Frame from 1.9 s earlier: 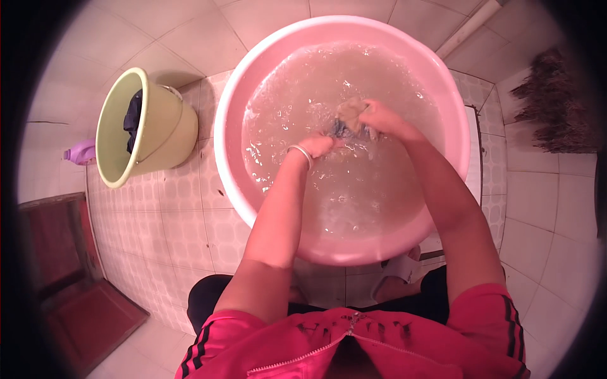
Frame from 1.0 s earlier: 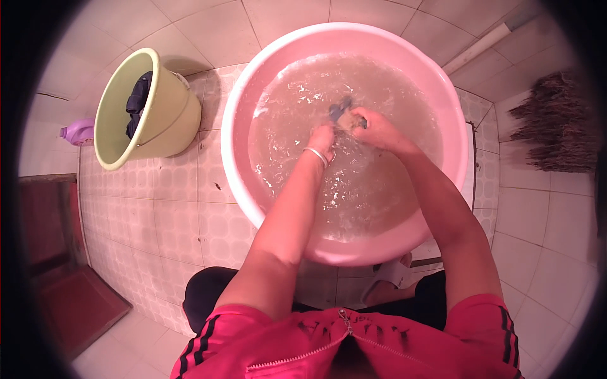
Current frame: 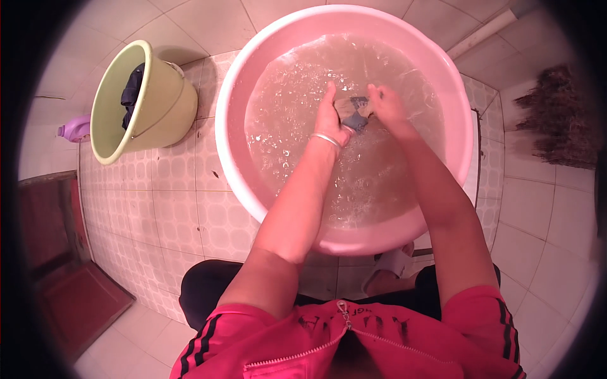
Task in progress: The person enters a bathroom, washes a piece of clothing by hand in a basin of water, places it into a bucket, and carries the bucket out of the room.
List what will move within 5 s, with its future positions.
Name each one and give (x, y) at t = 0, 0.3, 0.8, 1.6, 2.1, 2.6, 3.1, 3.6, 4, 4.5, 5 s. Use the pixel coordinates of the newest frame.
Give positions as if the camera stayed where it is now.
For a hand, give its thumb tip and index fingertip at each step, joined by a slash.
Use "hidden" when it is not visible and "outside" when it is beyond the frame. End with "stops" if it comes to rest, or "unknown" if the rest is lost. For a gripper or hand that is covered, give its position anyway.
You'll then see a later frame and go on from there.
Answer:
beige and blue sock: (354, 112) (351, 114) (346, 117) (337, 119) (332, 120) (334, 111) (335, 109) (338, 108) (331, 107) (350, 122) (336, 133)
left hand: (337, 87)/(352, 92) (313, 106)/(324, 107) (324, 89)/(343, 94) (330, 93)/(348, 100) (312, 82)/(328, 94) (308, 97)/(313, 97) (324, 85)/(332, 90) (329, 80)/(337, 86) (311, 83)/(322, 92) (322, 83)/(341, 89) (325, 93)/(341, 99)
right hand: (369, 88)/(373, 92) (313, 119)/(314, 118) (353, 104)/(354, 105) (332, 108)/(335, 107) (332, 114)/(332, 109) (358, 94)/(352, 94) (344, 91)/(339, 93) (347, 86)/(342, 86) (337, 83)/(336, 94) (332, 91)/(337, 96) (332, 100)/(336, 106)

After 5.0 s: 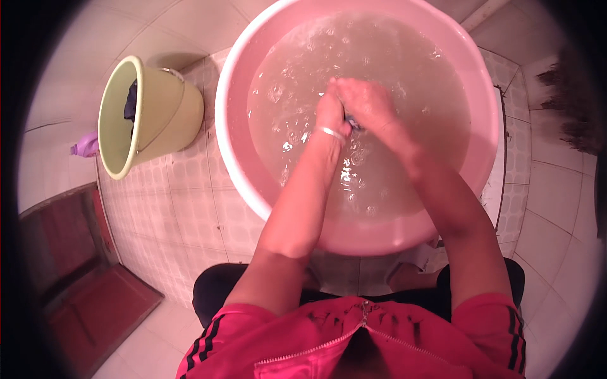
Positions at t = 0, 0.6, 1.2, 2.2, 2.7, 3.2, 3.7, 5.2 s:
beige and blue sock: (352, 120) (353, 124) (375, 123) (373, 125) (336, 101) (341, 98) (373, 116) (351, 101)
left hand: (335, 78)/(354, 82) (334, 81)/(345, 86) (348, 82)/(361, 85) (338, 76)/(351, 79) (299, 67)/(319, 73) (322, 80)/(325, 74) (311, 80)/(327, 76) (324, 62)/(334, 77)
right hand: (344, 84)/(350, 91) (329, 80)/(337, 85) (347, 84)/(349, 84) (336, 79)/(345, 85) (345, 81)/(343, 89) (347, 98)/(347, 90) (315, 96)/(318, 97) (348, 73)/(356, 80)

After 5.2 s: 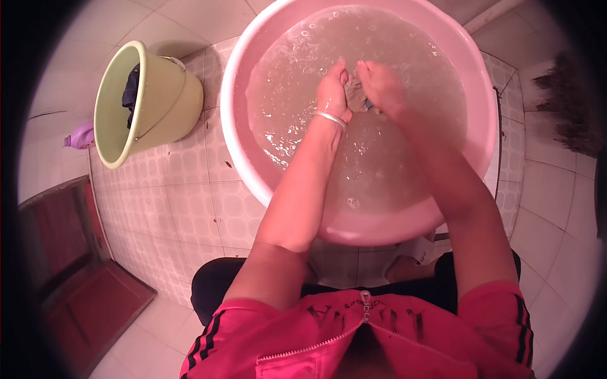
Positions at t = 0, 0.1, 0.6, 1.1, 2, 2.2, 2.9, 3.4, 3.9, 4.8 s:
beige and blue sock: (358, 96) (352, 92) (344, 98) (348, 95) (356, 89) (359, 88) (355, 91) (354, 83) (364, 112) (372, 109)
left hand: (333, 57)/(342, 72) (315, 47)/(322, 65) (325, 74)/(340, 81) (339, 72)/(345, 74) (341, 71)/(349, 70) (341, 73)/(350, 72) (333, 62)/(350, 66) (326, 62)/(337, 66) (349, 79)/(359, 80) (338, 83)/(348, 84)
right hand: (356, 69)/(363, 76) (357, 81)/(363, 87) (351, 96)/(356, 103) (363, 78)/(361, 83) (372, 68)/(368, 73) (382, 61)/(372, 64) (364, 67)/(353, 69) (363, 84)/(359, 78) (357, 78)/(362, 85) (309, 101)/(317, 101)

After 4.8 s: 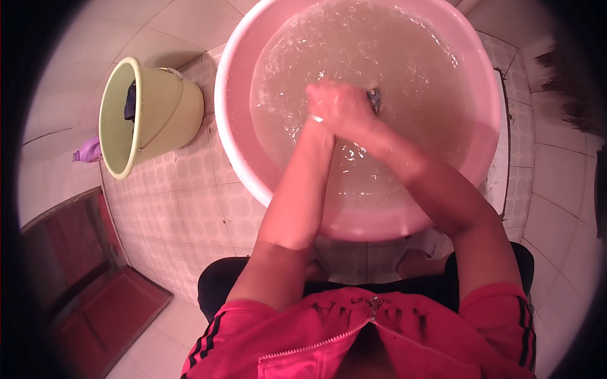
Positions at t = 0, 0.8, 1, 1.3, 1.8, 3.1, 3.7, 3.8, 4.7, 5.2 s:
beige and blue sock: (374, 99) (361, 110) (380, 105) (351, 102) (362, 117) (328, 106) (356, 102) (364, 94) (349, 100) (335, 85)
left hand: (338, 76)/(347, 75) (349, 74)/(362, 72) (353, 94)/(349, 92) (334, 75)/(351, 71) (338, 64)/(356, 68) (332, 75)/(346, 74) (342, 66)/(360, 69) (337, 63)/(352, 67) (338, 66)/(352, 69) (335, 81)/(349, 80)
right hand: (306, 96)/(316, 96) (346, 79)/(347, 81) (318, 93)/(326, 96) (347, 65)/(348, 71) (344, 76)/(350, 75) (347, 78)/(348, 84) (345, 76)/(349, 74) (369, 64)/(373, 66) (352, 65)/(354, 65) (325, 86)/(331, 86)

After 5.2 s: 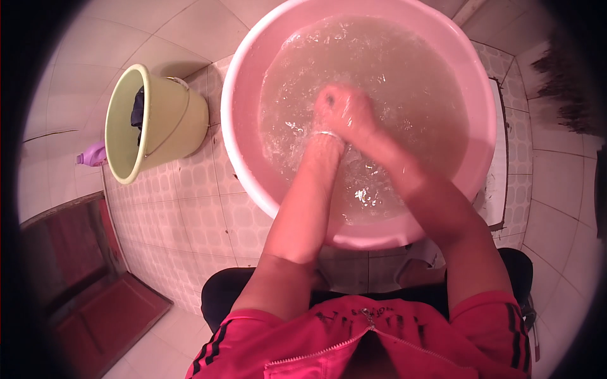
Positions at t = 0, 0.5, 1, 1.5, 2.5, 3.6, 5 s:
beige and blue sock: (331, 99) (362, 93) (357, 119) (330, 111) (351, 112) (362, 120) (359, 112)
left hand: (331, 95)/(345, 94) (328, 83)/(342, 85) (346, 92)/(355, 94) (317, 99)/(329, 100) (325, 92)/(331, 95) (335, 92)/(342, 89) (331, 88)/(333, 82)
right hand: (322, 100)/(327, 100) (390, 73)/(392, 73) (337, 91)/(341, 92) (352, 102)/(352, 95) (358, 103)/(354, 95) (357, 91)/(350, 94) (363, 83)/(352, 79)

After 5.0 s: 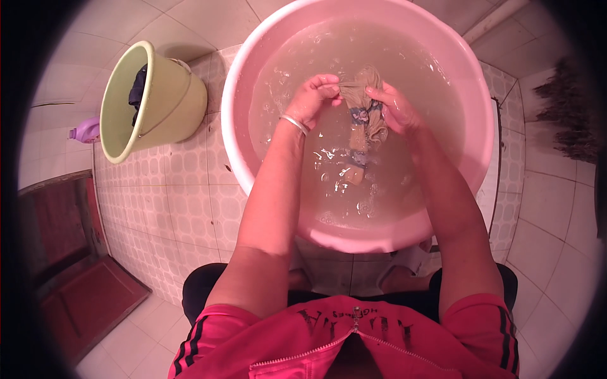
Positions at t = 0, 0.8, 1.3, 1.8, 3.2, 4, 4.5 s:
beige and blue sock: (362, 116) (351, 102) (361, 102) (373, 125) (360, 127) (354, 124) (338, 112)
left hand: (338, 88)/(340, 83) (327, 70)/(338, 74) (346, 77)/(352, 78) (341, 88)/(355, 89) (337, 86)/(342, 104) (338, 94)/(346, 93) (318, 77)/(332, 89)
right hand: (370, 88)/(359, 82) (365, 86)/(359, 90) (371, 81)/(366, 80) (340, 85)/(346, 86) (350, 86)/(351, 88) (338, 100)/(343, 107) (351, 108)/(352, 108)

